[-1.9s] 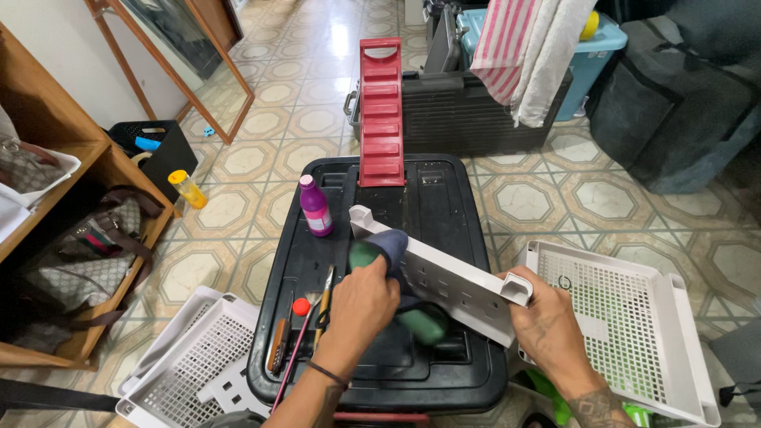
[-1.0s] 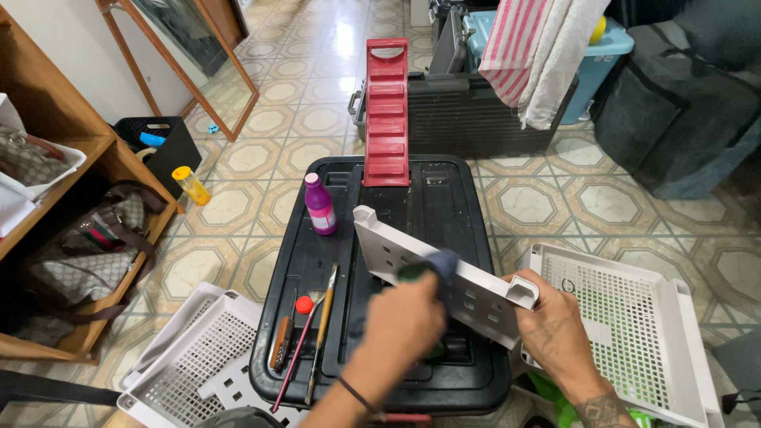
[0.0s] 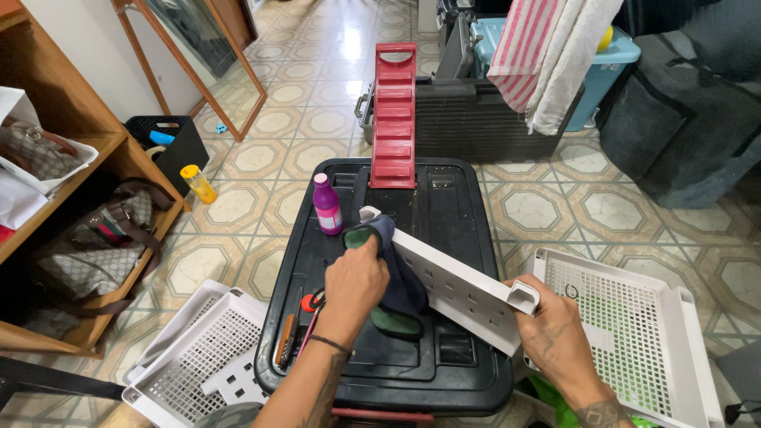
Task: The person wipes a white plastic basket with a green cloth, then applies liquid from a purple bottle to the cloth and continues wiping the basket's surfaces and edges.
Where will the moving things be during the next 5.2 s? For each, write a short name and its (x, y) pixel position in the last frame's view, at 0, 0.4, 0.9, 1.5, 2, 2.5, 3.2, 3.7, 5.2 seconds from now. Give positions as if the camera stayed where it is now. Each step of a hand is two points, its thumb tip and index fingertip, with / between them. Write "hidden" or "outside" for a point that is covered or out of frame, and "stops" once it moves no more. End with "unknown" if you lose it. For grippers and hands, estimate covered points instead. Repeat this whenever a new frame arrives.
white perforated plastic basket panel: (447, 285) (440, 273) (446, 284) (447, 282) (447, 280) (439, 272) (417, 235) (464, 323) (504, 280)
green and blue cloth: (392, 276) (438, 285) (411, 274) (414, 273) (404, 264) (462, 332) (391, 265) (409, 304) (364, 261)
left hand: (377, 260)/(375, 247) (471, 327)/(467, 311) (404, 280)/(396, 278) (425, 302)/(415, 295) (427, 295)/(419, 287) (461, 307)/(466, 304) (424, 266)/(419, 257) (419, 344)/(434, 326) (357, 235)/(351, 234)
right hand: (516, 295)/(505, 287) (515, 303)/(504, 289) (518, 298)/(506, 286) (514, 295)/(502, 287) (515, 296)/(503, 286) (516, 293)/(506, 284) (449, 346)/(448, 296) (518, 268)/(545, 211) (603, 242)/(582, 249)

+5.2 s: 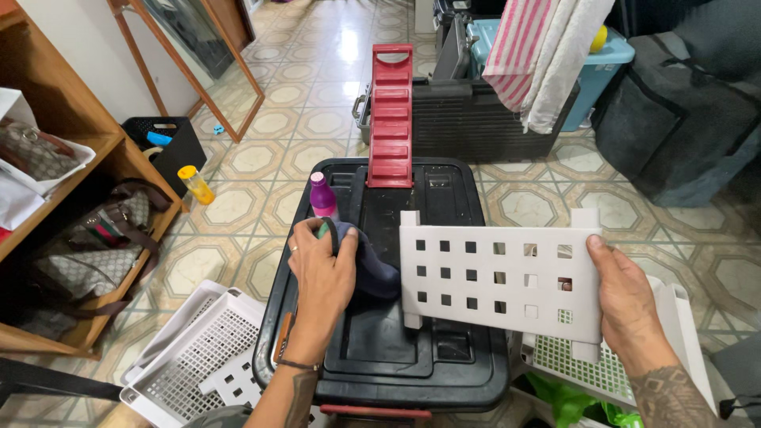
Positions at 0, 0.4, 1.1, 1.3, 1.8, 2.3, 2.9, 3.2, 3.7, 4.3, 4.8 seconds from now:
white perforated plastic basket panel: (499, 279) (482, 287) (490, 311) (486, 313) (499, 324) (493, 319) (482, 323) (501, 318) (483, 321) (506, 317) (487, 318)
green and blue cloth: (361, 259) (360, 267) (357, 290) (365, 289) (436, 272) (420, 277) (449, 272) (434, 274) (452, 277) (445, 277) (427, 277)
left hand: (354, 234)/(348, 234) (350, 244)/(352, 245) (406, 275)/(394, 261) (424, 279)/(412, 264) (501, 298)/(488, 277) (479, 289)/(467, 274) (519, 295)/(513, 277) (490, 283)/(482, 266) (516, 302)/(502, 292) (503, 296)/(492, 272) (470, 293)/(462, 279)
right hand: (595, 241)/(575, 249) (563, 253)/(547, 260) (544, 272)/(547, 267) (540, 274)/(546, 268) (539, 271)/(546, 265) (538, 271)/(545, 264) (537, 269)/(543, 262) (544, 265)/(545, 264) (544, 260)/(544, 260) (543, 267)/(544, 263) (539, 266)/(538, 265)

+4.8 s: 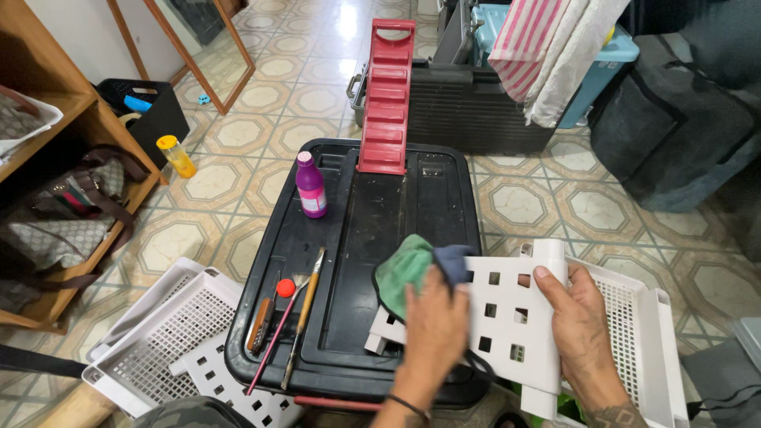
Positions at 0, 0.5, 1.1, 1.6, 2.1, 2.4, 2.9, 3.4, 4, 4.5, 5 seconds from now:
white perforated plastic basket panel: (480, 319) (473, 320) (472, 321) (462, 333) (487, 310) (479, 312) (478, 316) (497, 322) (496, 320) (463, 317) (467, 311)
green and blue cloth: (421, 271) (451, 275) (475, 271) (498, 287) (437, 267) (455, 272) (458, 276) (453, 275) (458, 272) (475, 275) (507, 266)
left hand: (465, 291)/(457, 276) (525, 295)/(501, 284) (555, 303)/(535, 277) (571, 357)/(556, 317) (473, 277)/(460, 255) (505, 308)/(493, 279) (505, 319)/(497, 295) (498, 289)/(484, 262) (510, 286)/(498, 265) (547, 312)/(528, 279) (571, 311)/(564, 283)
right hand: (539, 269)/(538, 266) (565, 264)/(547, 262) (571, 268)/(556, 268) (575, 269)/(560, 259) (570, 268)/(547, 264) (568, 264)/(545, 260) (568, 265)/(546, 263) (568, 265)/(545, 265) (570, 265)/(545, 263) (575, 265)/(554, 262) (582, 266)/(567, 256)

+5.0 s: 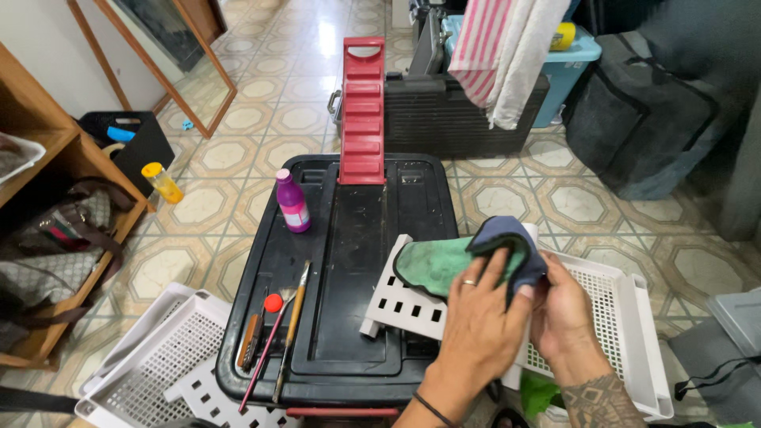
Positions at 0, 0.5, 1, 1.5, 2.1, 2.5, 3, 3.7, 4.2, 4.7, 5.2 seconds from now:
white perforated plastic basket panel: (442, 307) (445, 288) (416, 277) (404, 275) (393, 273) (375, 265) (388, 268) (384, 268) (381, 262) (378, 235) (372, 230)
green and blue cloth: (468, 259) (415, 230) (406, 230) (377, 216) (353, 207) (324, 193) (349, 206) (342, 279) (352, 293) (364, 309) (384, 267)
left hand: (527, 295)/(522, 271) (427, 253)/(430, 229) (417, 283)/(416, 256) (376, 247)/(379, 215) (361, 214)/(376, 185) (332, 206)/(344, 180) (368, 238)/(381, 200) (344, 231)/(357, 193) (347, 262)/(358, 227) (362, 284)/(381, 250) (381, 294)/(403, 258)
right hand: (543, 254)/(529, 246) (455, 296)/(441, 235) (445, 244)/(407, 212) (420, 299)/(395, 237) (422, 300)/(398, 247) (406, 316)/(395, 276) (418, 287)/(410, 258) (406, 289)/(399, 258) (386, 293)/(382, 262) (391, 284)/(386, 253) (388, 292)/(389, 257)

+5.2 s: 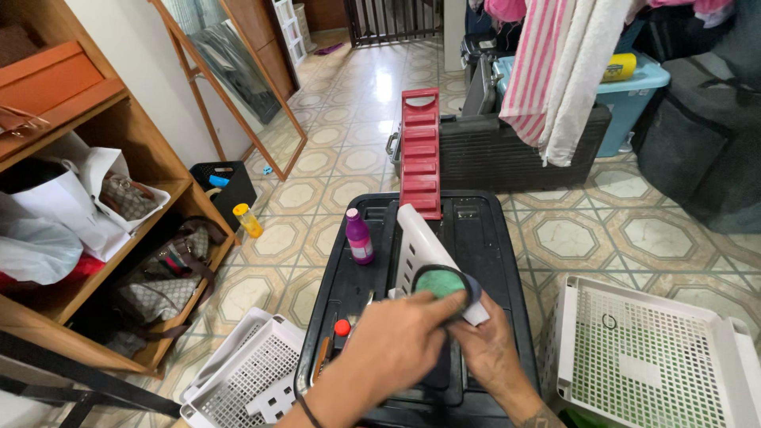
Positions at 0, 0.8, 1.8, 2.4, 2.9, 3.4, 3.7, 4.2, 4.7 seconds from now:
white perforated plastic basket panel: (430, 262) (449, 286) (454, 281) (463, 276) (466, 276) (431, 270) (467, 288) (487, 300) (476, 290)
green and blue cloth: (442, 295) (420, 322) (426, 312) (435, 295) (439, 288) (437, 309) (455, 336) (466, 292) (468, 326)
left hand: (439, 319)/(460, 287) (416, 291)/(422, 261) (430, 278)/(435, 247) (440, 272)/(448, 241) (450, 284)/(462, 253) (454, 337)/(472, 317) (463, 361)/(479, 339) (475, 283)/(479, 254) (504, 364)/(527, 331)
right hand: (445, 321)/(447, 287) (451, 309)/(447, 275) (462, 316)/(458, 266) (472, 313)/(471, 264) (475, 316)/(474, 263) (495, 332)/(477, 286) (516, 277)/(502, 271) (537, 274)/(517, 266) (543, 277)/(525, 269)

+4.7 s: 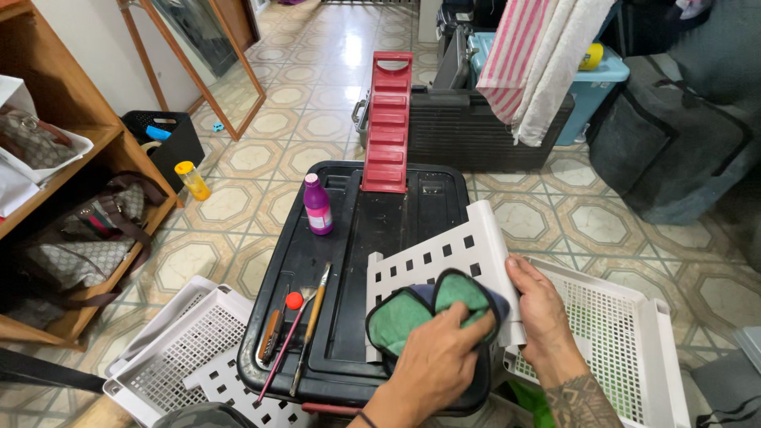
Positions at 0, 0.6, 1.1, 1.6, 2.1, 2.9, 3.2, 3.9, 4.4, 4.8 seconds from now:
white perforated plastic basket panel: (442, 271) (434, 272) (449, 284) (445, 281) (446, 283) stops
green and blue cloth: (435, 309) (436, 295) (398, 286) (391, 293) (380, 296) (373, 298) (374, 301) (372, 305) (377, 303) (378, 303)
left hand: (468, 348)/(494, 315) (475, 315)/(487, 275) (444, 291)/(445, 252) (424, 304)/(422, 270) (436, 299)/(427, 275) (414, 293)/(406, 276) (418, 288)/(410, 272) (414, 295)/(409, 281) (418, 285)/(416, 270) (420, 286)/(416, 272)
right hand: (510, 261)/(492, 253) (509, 265)/(493, 254) (495, 263)/(478, 256) (499, 262)/(481, 256) (483, 272)/(484, 266) stops

